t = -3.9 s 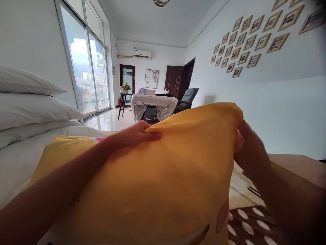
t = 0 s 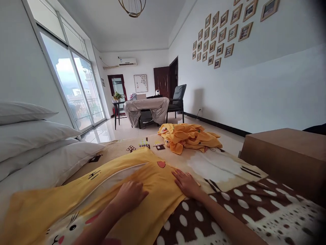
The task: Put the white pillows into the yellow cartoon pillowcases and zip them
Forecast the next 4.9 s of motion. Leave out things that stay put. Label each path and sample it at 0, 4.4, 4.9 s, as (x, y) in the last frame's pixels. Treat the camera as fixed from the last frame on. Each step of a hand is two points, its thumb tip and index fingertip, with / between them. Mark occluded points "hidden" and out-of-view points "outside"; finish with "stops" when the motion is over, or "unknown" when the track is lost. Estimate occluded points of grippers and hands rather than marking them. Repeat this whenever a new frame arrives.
white pillow in yellow rabbit pillowcase: (104, 199) (117, 191) (117, 193)
right hand: (174, 180)/(171, 172) (185, 184)/(181, 178) (184, 187)/(180, 186)

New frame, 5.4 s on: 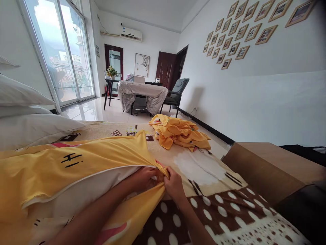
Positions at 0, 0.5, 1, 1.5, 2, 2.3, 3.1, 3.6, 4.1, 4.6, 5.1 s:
right hand: (166, 178)/(162, 174) (159, 181)/(157, 174) (165, 179)/(161, 177) (160, 172)/(157, 162) (159, 170)/(158, 163) (160, 171)/(159, 163) (161, 173)/(158, 167) (161, 170)/(160, 165) stops

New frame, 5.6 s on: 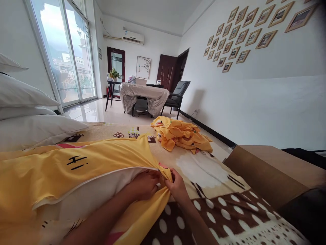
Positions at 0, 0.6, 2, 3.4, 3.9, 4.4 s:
left hand: (158, 186)/(160, 186) (158, 181)/(161, 187) (162, 181)/(160, 185) (157, 187)/(158, 183) (162, 181)/(160, 182) (164, 179)/(164, 183)
right hand: (164, 179)/(163, 170) (168, 181)/(166, 183) (166, 173)/(165, 170) (164, 173)/(161, 167) (163, 173)/(161, 167) (162, 174)/(159, 169)

